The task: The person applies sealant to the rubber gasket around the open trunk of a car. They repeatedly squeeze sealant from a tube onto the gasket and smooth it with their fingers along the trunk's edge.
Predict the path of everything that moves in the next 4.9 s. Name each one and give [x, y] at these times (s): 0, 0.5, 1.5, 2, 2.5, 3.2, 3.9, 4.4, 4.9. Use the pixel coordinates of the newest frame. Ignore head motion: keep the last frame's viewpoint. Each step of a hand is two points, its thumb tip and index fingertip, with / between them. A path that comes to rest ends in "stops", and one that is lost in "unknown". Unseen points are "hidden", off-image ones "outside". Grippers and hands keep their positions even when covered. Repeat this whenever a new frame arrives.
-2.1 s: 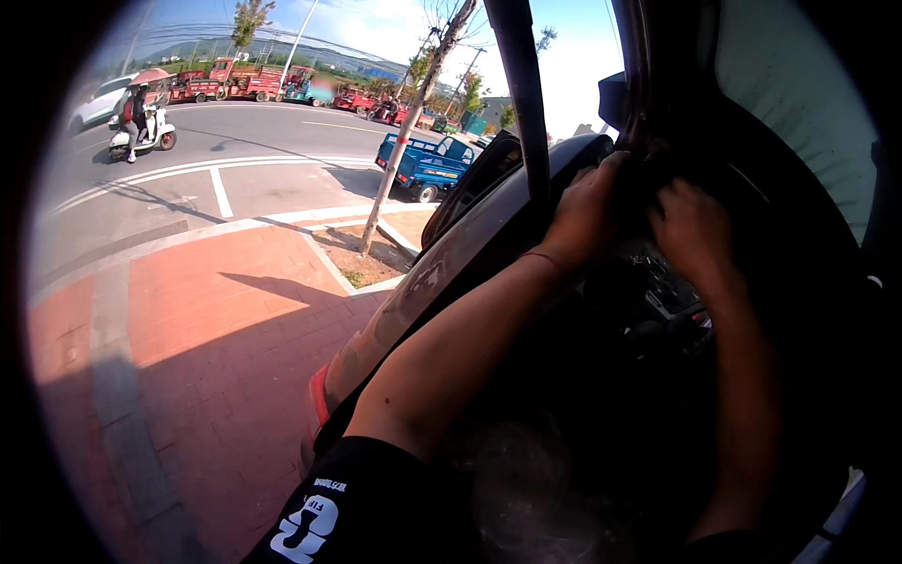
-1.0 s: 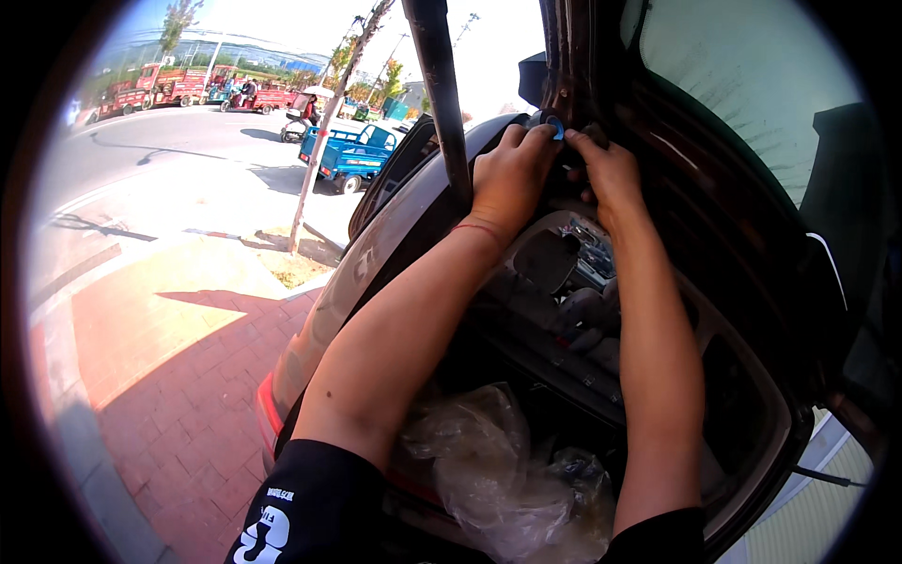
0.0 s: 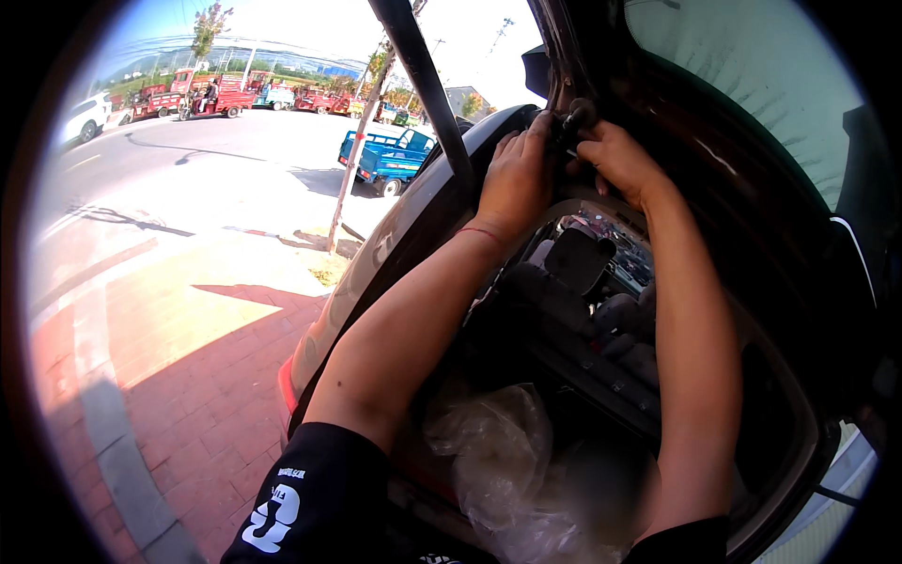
left hand: [553, 157]/[548, 120] [553, 159]/[551, 126] [563, 151]/[525, 110] [558, 150]/[561, 133] [550, 152]/[550, 127] [547, 168]/[548, 139] [562, 136]/[554, 120] [563, 165]/[558, 142] [565, 166]/[560, 143]
right hand: [575, 148]/[565, 135] [573, 161]/[575, 154] [520, 102]/[546, 129] [575, 122]/[581, 143] [561, 153]/[562, 149] [533, 171]/[548, 181] [596, 150]/[592, 152] [599, 167]/[600, 156] [590, 173]/[603, 163]

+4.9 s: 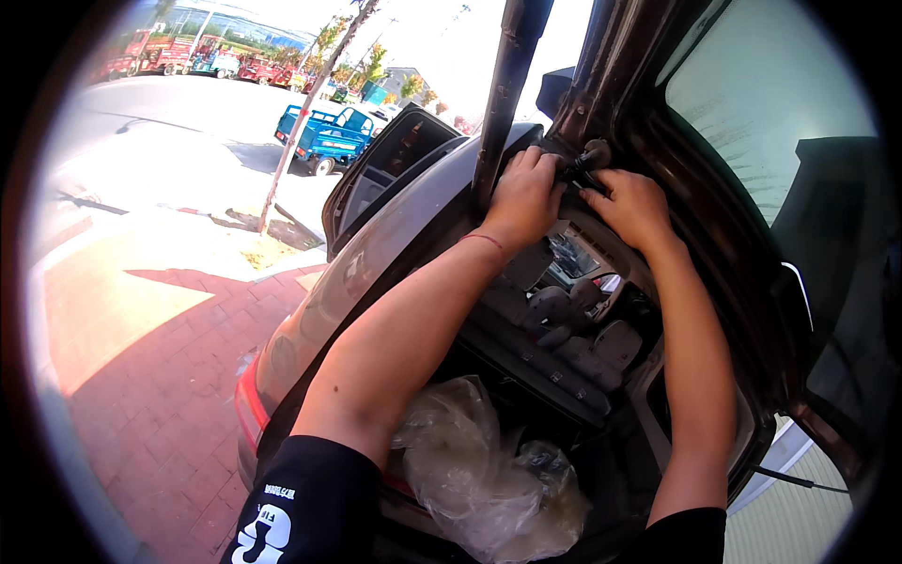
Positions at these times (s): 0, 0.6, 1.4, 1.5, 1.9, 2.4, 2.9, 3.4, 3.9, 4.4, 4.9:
black tape roll with blue core: [559, 158] [557, 167] hidden hidden hidden [545, 150] [545, 161] [558, 214] [572, 211] [589, 181] [554, 205]
left hand: [560, 187]/[559, 165] [546, 182]/[554, 149] [544, 143]/[546, 123] [551, 157]/[562, 132] [550, 169]/[545, 137] [562, 131]/[562, 110] [550, 134]/[529, 120] [560, 168]/[545, 151] [554, 217]/[564, 184] [576, 180]/[579, 159] [593, 150]/[587, 157]
right hand: [582, 197]/[593, 188] [576, 182]/[577, 172] [582, 145]/[572, 155] [588, 146]/[576, 156] [585, 143]/[570, 145] [542, 167]/[550, 152] [540, 174]/[545, 162] [548, 212]/[556, 199] [605, 146]/[592, 164] [603, 167]/[586, 165] [550, 210]/[582, 196]

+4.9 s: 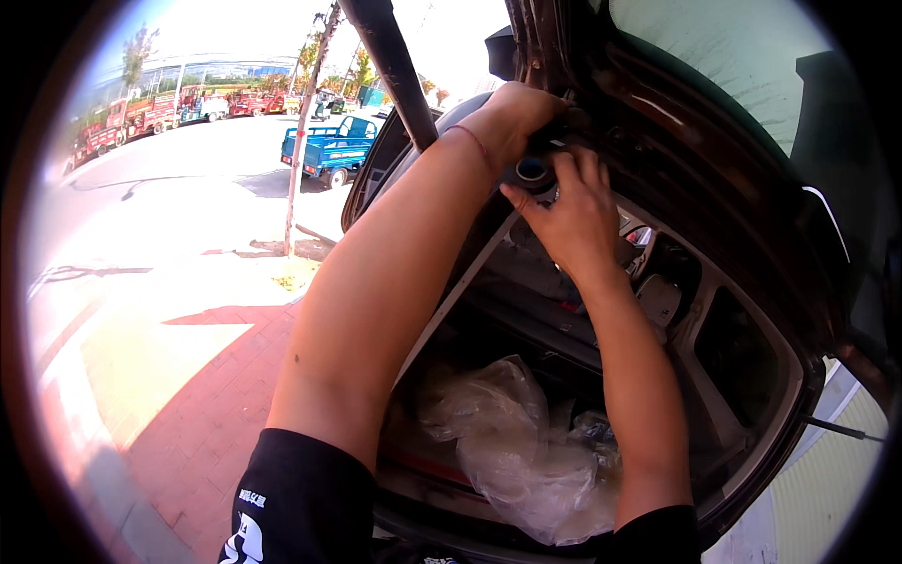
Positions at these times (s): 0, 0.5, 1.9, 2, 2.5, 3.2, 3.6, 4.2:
black tape roll with blue core: [533, 173] [549, 180] [545, 413] [555, 417] [589, 364] [615, 175] [601, 160] [606, 154]
left hand: [565, 105]/[563, 114] [519, 147]/[527, 132] [511, 146]/[515, 117] [519, 144]/[518, 115] [557, 123]/[542, 108] [560, 146]/[555, 126] [569, 168]/[572, 144] [567, 143]/[566, 132]
right hand: [528, 179]/[561, 156] [533, 181]/[548, 180] [547, 421]/[539, 416] [565, 422]/[550, 411] [611, 379]/[590, 347] [616, 151]/[612, 167] [585, 126]/[588, 145] [584, 118]/[577, 131]

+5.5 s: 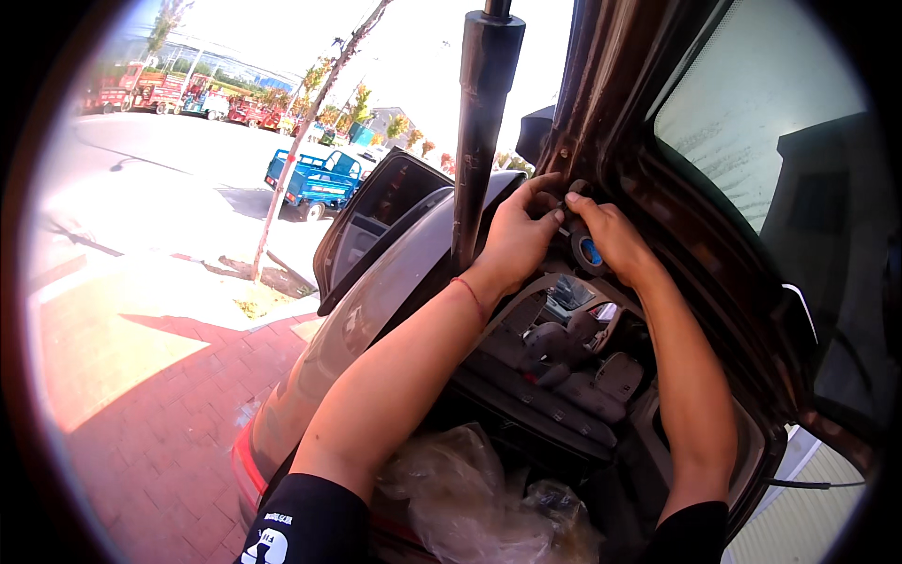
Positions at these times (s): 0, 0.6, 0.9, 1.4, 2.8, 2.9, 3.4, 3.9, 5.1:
black tape roll with blue core: [589, 251] [575, 249] [587, 238] [566, 235] [581, 237] [582, 238] [585, 230] [582, 229] [565, 441]
left hand: [561, 215]/[558, 178] [557, 208]/[559, 191] [550, 206]/[548, 192] [545, 185]/[547, 179] [577, 184]/[555, 177] [581, 185]/[557, 178] [550, 194]/[543, 186] [556, 219]/[555, 207] [543, 462]/[571, 449]
right hand: [573, 190]/[563, 227] [566, 193]/[555, 219] [578, 189]/[570, 218] [574, 202]/[558, 211] [576, 202]/[562, 202] [575, 204]/[561, 202] [581, 198]/[571, 206] [577, 197]/[563, 205] [594, 385]/[564, 385]

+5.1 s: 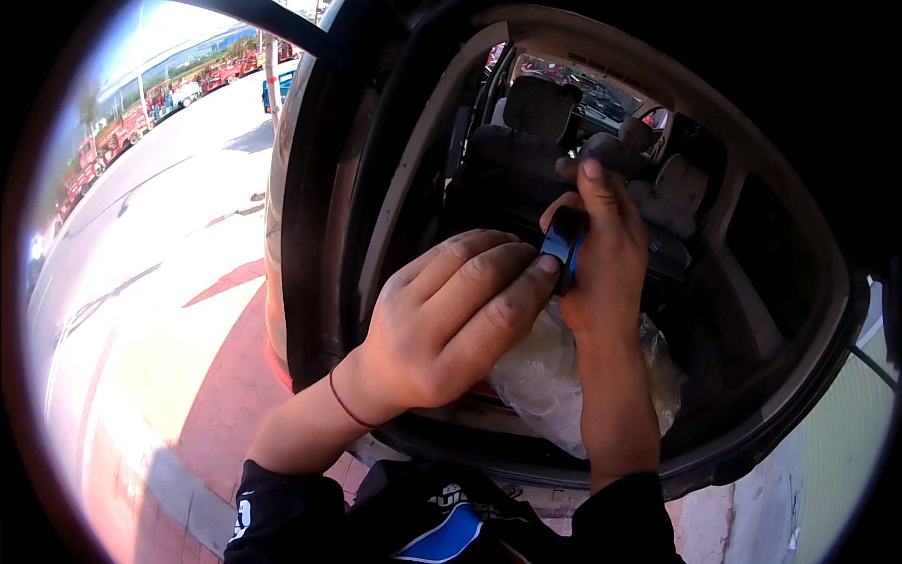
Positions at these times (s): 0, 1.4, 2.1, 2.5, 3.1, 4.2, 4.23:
black tape roll with blue core: [561, 250] [662, 190] hidden hidden outside hidden hidden
left hand: [524, 286]/[548, 259] [489, 178]/[495, 70] outside outside outside outside outside
right hand: [595, 156]/[559, 167] [611, 201]/[649, 179] outside outside outside outside outside

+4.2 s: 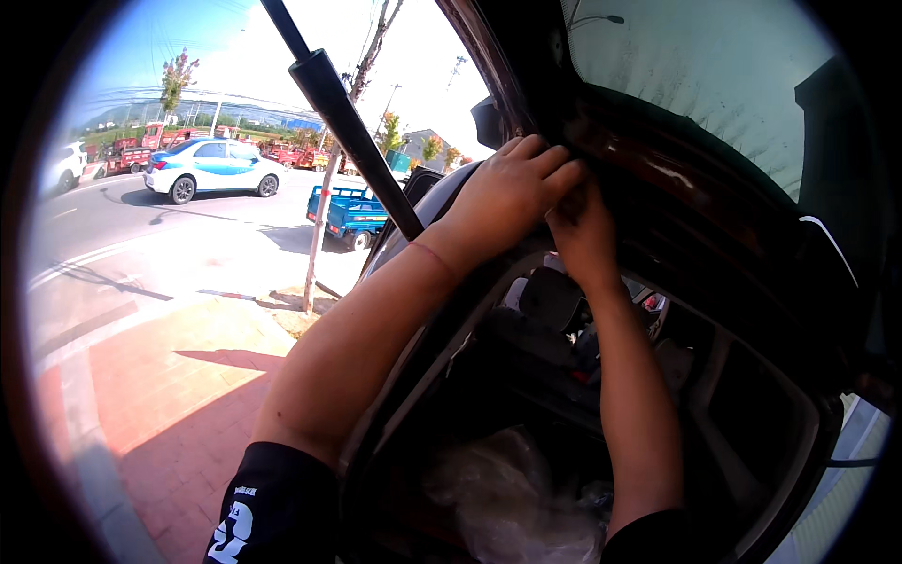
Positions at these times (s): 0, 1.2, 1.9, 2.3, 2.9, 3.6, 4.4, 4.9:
black tape roll with blue core: hidden [572, 198] [521, 185] hidden hidden hidden [562, 489] outside
left hand: [553, 184]/[577, 156] [553, 194]/[536, 172] [516, 186]/[521, 150] [515, 196]/[514, 171] [559, 189]/[583, 175] [544, 168]/[547, 176] [536, 151]/[526, 160] [508, 203]/[504, 182]
right hand: [554, 191]/[561, 168] [571, 195]/[590, 190] [550, 198]/[545, 184] [550, 199]/[557, 182] [569, 201]/[577, 184] [556, 180]/[568, 189] [567, 487]/[562, 484] [490, 550]/[486, 549]

